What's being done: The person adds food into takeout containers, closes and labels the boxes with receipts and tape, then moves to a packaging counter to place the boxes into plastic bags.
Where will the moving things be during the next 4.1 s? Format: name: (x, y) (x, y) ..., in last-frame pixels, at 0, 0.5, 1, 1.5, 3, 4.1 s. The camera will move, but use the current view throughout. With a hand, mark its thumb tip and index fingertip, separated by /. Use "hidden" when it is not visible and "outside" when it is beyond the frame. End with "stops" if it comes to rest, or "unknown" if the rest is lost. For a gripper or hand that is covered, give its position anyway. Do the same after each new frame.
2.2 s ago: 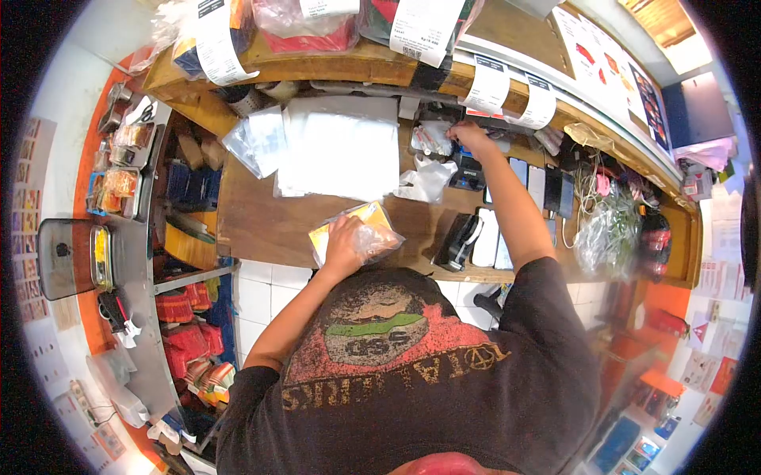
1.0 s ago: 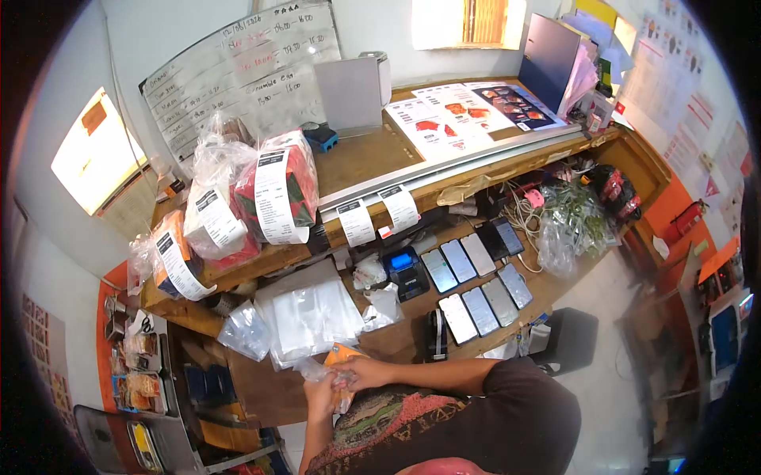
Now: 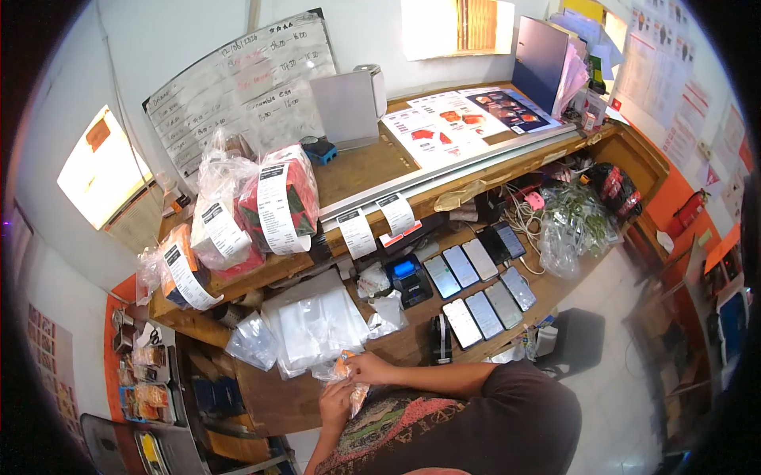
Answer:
white printed receipt: (397, 214) (397, 214) (397, 214) (397, 214) (398, 215) (404, 290)
left hand: (349, 392)/(352, 387) (348, 389)/(347, 387) (349, 391)/(346, 388) (348, 391)/(345, 388) (353, 395)/(338, 387) (403, 314)/(398, 305)
right hand: (351, 372)/(346, 362) (353, 383)/(345, 370) (351, 382)/(346, 372) (351, 380)/(344, 371) (381, 259)/(385, 250) (404, 295)/(406, 285)

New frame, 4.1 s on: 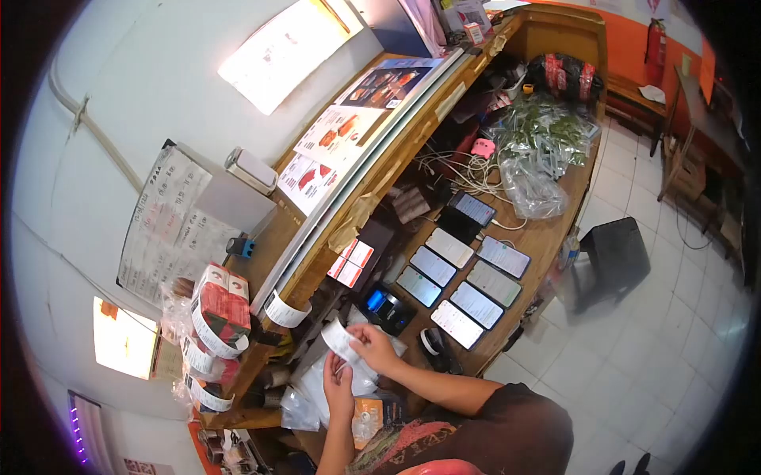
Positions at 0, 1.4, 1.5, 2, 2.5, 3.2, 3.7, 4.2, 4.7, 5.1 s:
white printed receipt: (341, 342) (446, 403) (451, 404) (457, 392) (451, 393) (443, 395) (450, 397) (450, 396) (398, 412) (358, 445)
left hand: (347, 365)/(342, 357) (452, 410)/(456, 397) (453, 409)/(460, 396) (453, 398)/(459, 393) (442, 397)/(451, 387) (447, 391)/(457, 382) (444, 382)/(454, 383) (450, 379)/(458, 384) (377, 419)/(381, 414) (350, 449)/(353, 444)
right hand: (351, 343)/(351, 332) (451, 385)/(458, 351) (437, 406)/(444, 363) (336, 442)/(343, 371) (449, 381)/(449, 369) (442, 382)/(449, 386) (462, 407)/(471, 409) (464, 405)/(472, 407) (411, 429)/(417, 430) (375, 454)/(383, 449)

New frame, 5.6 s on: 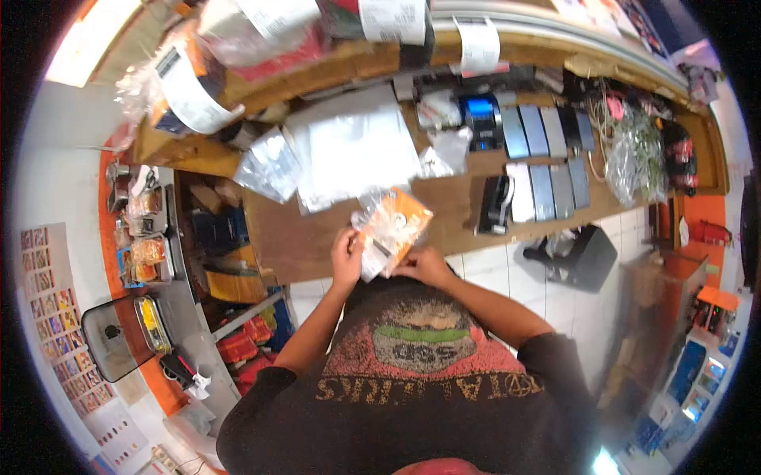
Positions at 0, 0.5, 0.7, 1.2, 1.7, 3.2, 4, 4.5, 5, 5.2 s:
orange takeout box in clear plastic bag: (394, 226) (399, 231) (452, 193) outside hidden hidden hidden hidden hidden hidden
white printed receipt: (375, 258) (389, 268) (447, 258) outside hidden hidden hidden hidden hidden hidden
small brown paper food box: hidden hidden hidden hidden outside outside (239, 463) (234, 454) stops
translucent plastic bucket of vegetable packets: hidden hidden hidden hidden (191, 430) (191, 430) (191, 430) (203, 430) (204, 421) (195, 421)
left hand: (361, 239)/(358, 232) (374, 260)/(380, 243) (399, 252)/(398, 209) (392, 284)/(359, 246) (300, 389)/(267, 384) outside (236, 451)/(238, 453) (182, 445)/(178, 444) (184, 427)/(184, 425) (185, 427)/(185, 426)
right hand: (395, 273)/(405, 267) (413, 271)/(424, 236) (469, 237)/(482, 189) outside (295, 152)/(291, 130) (282, 465)/(276, 465) (235, 425)/(234, 428) (211, 399)/(209, 399) (220, 373)/(219, 372) (207, 352)/(210, 349)

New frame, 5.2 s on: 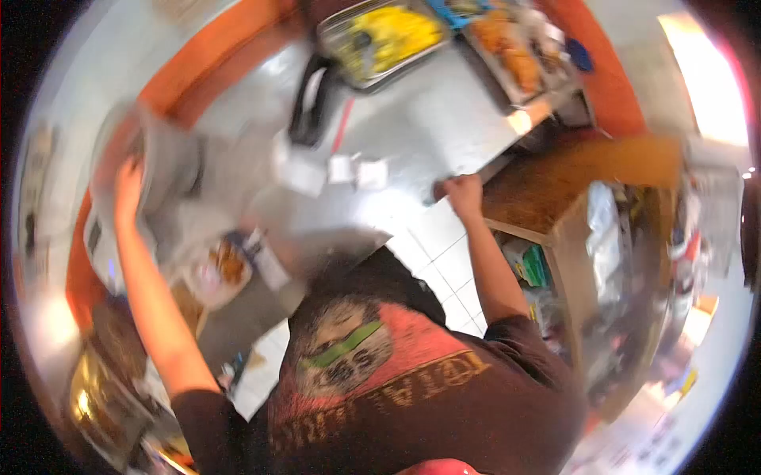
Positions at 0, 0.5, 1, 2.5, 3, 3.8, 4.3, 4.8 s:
orange Mang Katsu takeout box: (219, 268) (219, 268) (219, 268) (219, 268) (214, 266) (240, 255) (261, 236) (262, 245)
translucent plastic bucket of vegetable packets: (151, 164) (143, 167) (141, 167) (141, 176) stops
small sauce packet: hidden (559, 58) (552, 52) (320, 197) (204, 237) (246, 258) hidden hidden
left hand: (140, 162)/(138, 156) (129, 163)/(128, 169) (125, 174)/(129, 174) (130, 255)/(122, 243) (166, 296)/(146, 287) (197, 301)/(188, 298) (242, 284)/(232, 279) (239, 290)/(230, 284)
right hand: (447, 184)/(451, 187) (553, 71)/(557, 68) (554, 61)/(558, 61) (331, 201)/(322, 194) (211, 238)/(204, 230) (256, 231)/(252, 223) (275, 227)/(277, 223) (281, 237)/(284, 232)

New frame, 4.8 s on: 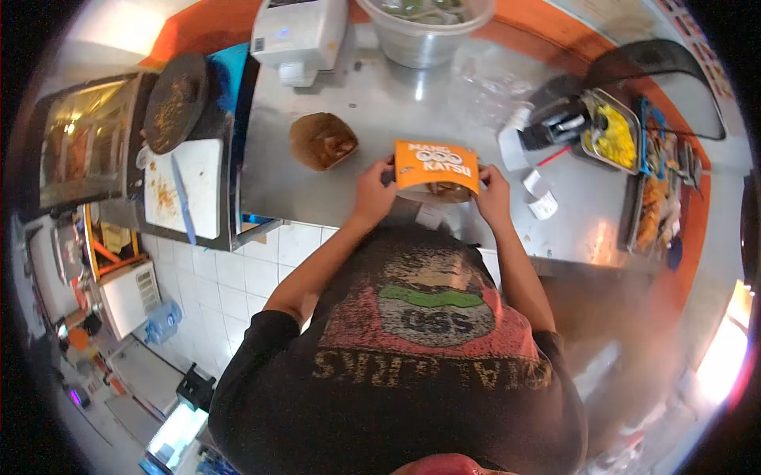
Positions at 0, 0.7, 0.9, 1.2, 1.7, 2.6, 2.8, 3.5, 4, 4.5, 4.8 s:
white sticker label: (296, 74) (296, 74) (296, 74) (296, 74) (289, 74) (341, 90) (394, 101) (400, 113) (417, 141) (474, 146) (460, 146)
white label backing paper: hidden hidden hidden hidden hidden hidden hidden hidden (401, 115) (419, 121) (419, 121)
left hand: (397, 179)/(392, 167) (409, 198)/(404, 162) (408, 201)/(408, 173) (406, 206)/(413, 186) (281, 82)/(265, 77) (328, 79)/(338, 87) (366, 103)/(380, 98) (411, 152)/(402, 112) (413, 152)/(397, 104) (477, 153)/(466, 162) (449, 149)/(445, 149)
right hand: (467, 181)/(477, 180) (459, 203)/(468, 168) (462, 201)/(467, 169) (465, 201)/(462, 181) (480, 166)/(475, 152) (381, 138)/(380, 120) (383, 136)/(387, 115) (417, 147)/(423, 128) (442, 141)/(441, 136) (487, 153)/(491, 147) (482, 153)/(489, 141)

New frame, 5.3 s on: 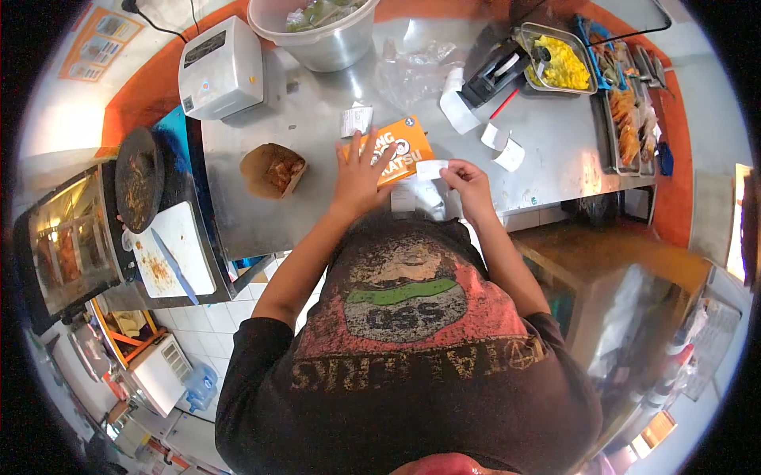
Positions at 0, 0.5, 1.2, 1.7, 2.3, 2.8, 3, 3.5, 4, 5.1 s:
small brown paper food box: (274, 170) (274, 170) (274, 170) (274, 170) (274, 170) (274, 170) (274, 170) (271, 179) (294, 204) (318, 233)
white sticker label: (432, 170) (403, 173) (404, 173) (400, 170) stops
left hand: (394, 189)/(395, 146) (392, 180)/(397, 143) (388, 182)/(395, 143) (390, 181)/(396, 143) (388, 183)/(396, 144) (378, 183)/(376, 143) (266, 203)/(249, 189) (258, 185)/(253, 174) (287, 225)/(283, 207) (313, 240)/(311, 235)
right hand: (443, 170)/(444, 165) (413, 173)/(417, 161) (411, 174)/(415, 166) (414, 167)/(414, 156) (407, 176)/(403, 170) (383, 179)/(381, 174) (327, 170)/(308, 136) (299, 185)/(287, 177) (293, 199)/(295, 187) (318, 233)/(317, 225)

